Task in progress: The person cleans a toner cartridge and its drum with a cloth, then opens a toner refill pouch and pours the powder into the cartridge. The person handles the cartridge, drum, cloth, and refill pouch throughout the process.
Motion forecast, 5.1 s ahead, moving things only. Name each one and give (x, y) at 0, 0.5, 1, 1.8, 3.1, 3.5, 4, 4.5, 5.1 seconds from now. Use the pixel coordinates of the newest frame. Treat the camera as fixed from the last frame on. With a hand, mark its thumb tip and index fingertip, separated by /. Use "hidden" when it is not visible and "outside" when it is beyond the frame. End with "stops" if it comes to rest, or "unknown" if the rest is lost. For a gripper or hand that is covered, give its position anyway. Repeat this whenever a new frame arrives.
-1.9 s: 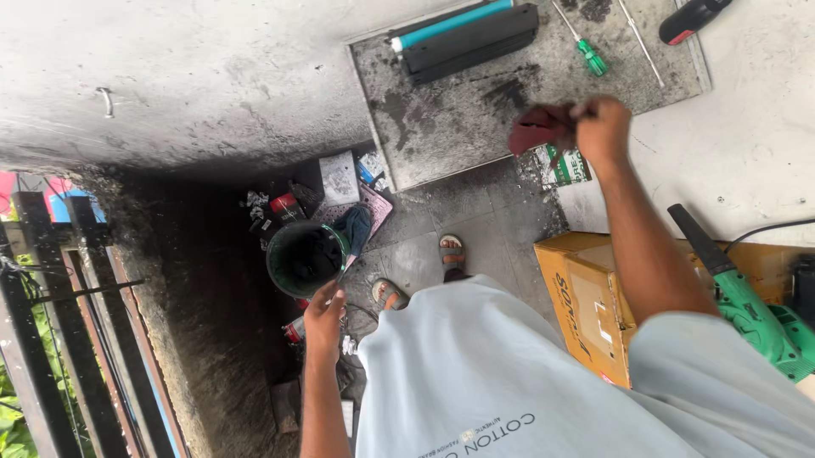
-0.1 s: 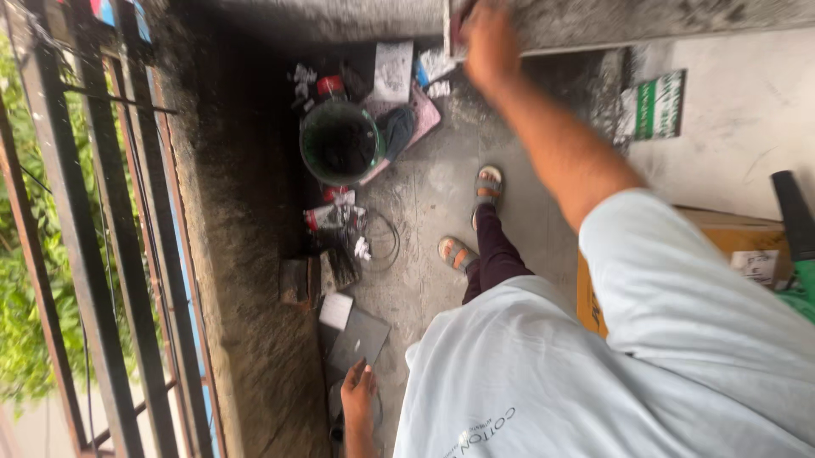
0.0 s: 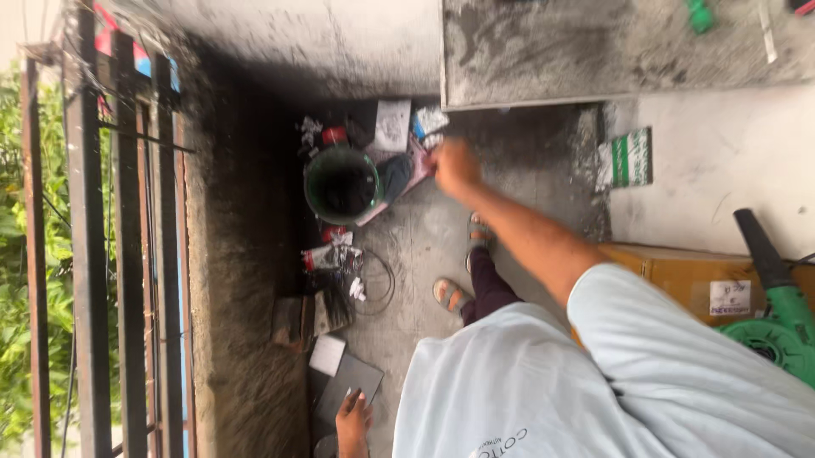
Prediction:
dark red cloth: (430, 158) (432, 122) (496, 130) (408, 24) outside outside outside stops
left hand: (365, 386)/(362, 382) (370, 377)/(369, 371) (364, 340)/(362, 337) (324, 233)/(320, 227) outside (424, 12)/outside outside (456, 30)/outside (566, 120)/(581, 90)
right hand: (433, 166)/(432, 163) (455, 124)/(440, 120) (505, 139)/(498, 137) (421, 128)/(418, 110) (579, 280)/(582, 278) (573, 321)/(574, 320) (715, 346)/(721, 345) outside outside

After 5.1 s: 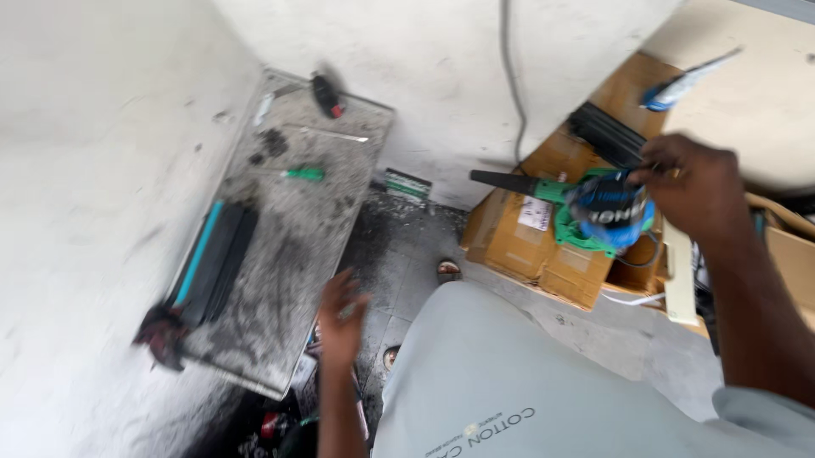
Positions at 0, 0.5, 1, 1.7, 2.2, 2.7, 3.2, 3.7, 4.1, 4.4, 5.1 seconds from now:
black and blue toner pouch: (609, 210) (327, 343) (313, 335) (351, 143) (317, 213) (305, 192) (303, 165) (269, 200) (285, 194) (292, 194) (297, 173)
left hand: (368, 301)/(351, 275) (319, 378)/(305, 342) (255, 343)/(272, 326) (253, 340)/(237, 330) (278, 308)/(263, 299) (270, 310)/(256, 300) (238, 347)/(223, 335) (220, 366)/(210, 347) (228, 355)/(216, 336) (234, 339)/(217, 320) (249, 297)/(234, 281)
right hand: (636, 175)/(648, 158) (340, 290)/(336, 282) (326, 348)/(309, 327) (351, 155)/(338, 161) (313, 204)/(299, 192) (304, 191)/(292, 185) (294, 165)/(282, 169) (255, 183)/(241, 191) (271, 224)/(259, 211) (279, 195)/(272, 195) (289, 163)/(279, 148)

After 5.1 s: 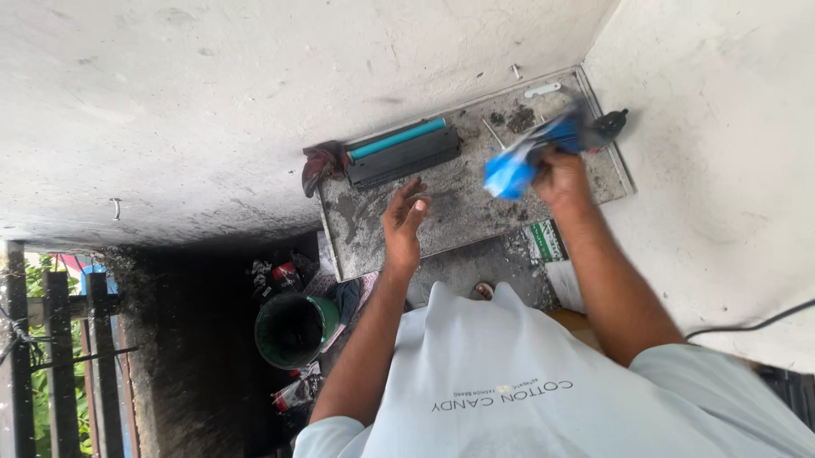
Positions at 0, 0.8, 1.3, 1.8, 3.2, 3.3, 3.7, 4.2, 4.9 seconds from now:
black and blue toner pouch: (532, 156) (474, 198) (466, 199) (454, 195) (433, 198) (429, 199) (434, 210) (438, 213) (443, 213)
small white-handled knife: (542, 89) (542, 89) (542, 89) (574, 84) (507, 166) (486, 186) (470, 203) (450, 198) (449, 197)
left hand: (422, 199)/(417, 177) (449, 182)/(454, 179) (458, 181)/(459, 183) (439, 190)/(437, 193) (422, 188)/(420, 188) (418, 184)/(415, 180) (431, 193)/(432, 187) (437, 199)/(439, 196) (450, 201)/(449, 198)
right hand: (540, 145)/(542, 128) (480, 198)/(473, 182) (482, 180)/(485, 182) (591, 78)/(599, 64) (524, 164)/(521, 154) (507, 169)/(506, 162) (466, 201)/(468, 180) (448, 204)/(450, 181) (461, 211)/(457, 187)

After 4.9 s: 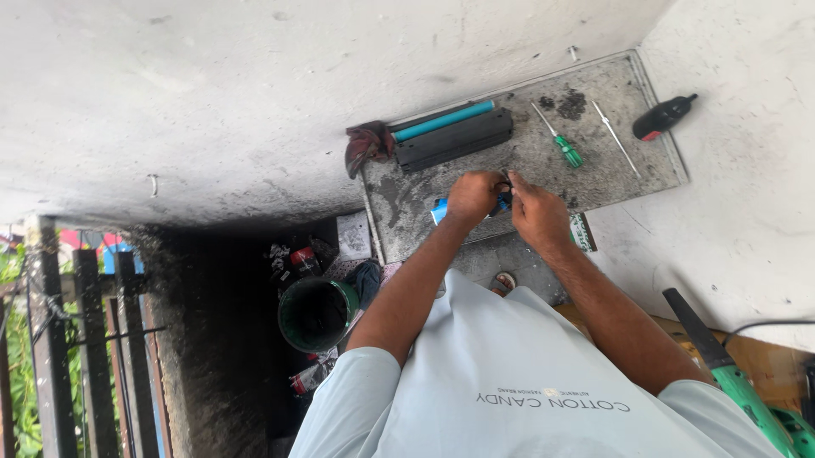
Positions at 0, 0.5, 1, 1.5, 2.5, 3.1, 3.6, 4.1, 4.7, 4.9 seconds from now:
black and blue toner pouch: (497, 201) (473, 214) (483, 219) (485, 216) (503, 192) (488, 198) (519, 197) (524, 200) (527, 199) (521, 206)
small white-handled knife: (504, 184) (500, 200) (495, 214) (500, 205) hidden hidden hidden hidden hidden hidden
left hand: (504, 188)/(503, 186) (502, 196)/(502, 182) (505, 199)/(508, 189) (505, 197)/(506, 187) (534, 158)/(536, 146) (526, 181)/(530, 176) (528, 184)/(532, 181) stops
right hand: (518, 198)/(514, 174) (512, 196)/(506, 184) (513, 202)/(503, 186) (515, 197)/(518, 188) unknown

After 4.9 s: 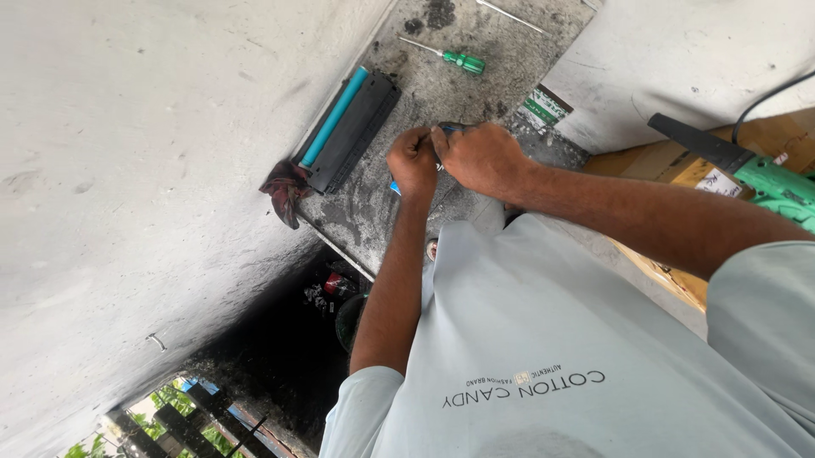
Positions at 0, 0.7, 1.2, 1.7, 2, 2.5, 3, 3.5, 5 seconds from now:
small white-handled knife: hidden hidden hidden hidden hidden hidden hidden (499, 76) (407, 108)
left hand: (426, 133)/(429, 131) (421, 129)/(421, 128) (422, 130)/(423, 131) (424, 130)/(423, 131) (426, 132)/(424, 132) (426, 130)/(423, 133) (427, 128)/(423, 129) (414, 146)/(411, 146) (408, 144)/(404, 139)
right hand: (459, 152)/(439, 126) (453, 149)/(433, 127) (452, 141)/(433, 126) (450, 135)/(437, 125) (456, 137)/(439, 128) (455, 134)/(437, 123) (464, 124)/(441, 113) (519, 98)/(498, 82) (429, 132)/(425, 126)

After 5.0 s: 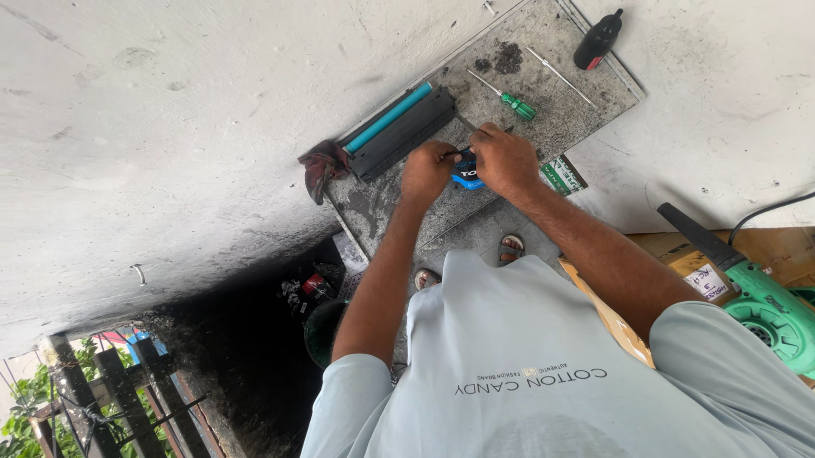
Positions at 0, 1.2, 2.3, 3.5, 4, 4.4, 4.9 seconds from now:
small white-handled knife: (467, 125) (465, 149) (517, 49) stops
left hand: (458, 156)/(455, 151) (461, 156)/(459, 153) (463, 159)/(462, 154) (476, 162)/(477, 158) (467, 160)/(472, 153) (472, 164)/(472, 160) (457, 171)/(456, 166)
right hand: (479, 152)/(477, 145) (474, 168)/(473, 143) (478, 160)/(473, 137) (475, 161)/(478, 161) (480, 168)/(476, 170) (561, 186)/(558, 163) (503, 152)/(506, 146)

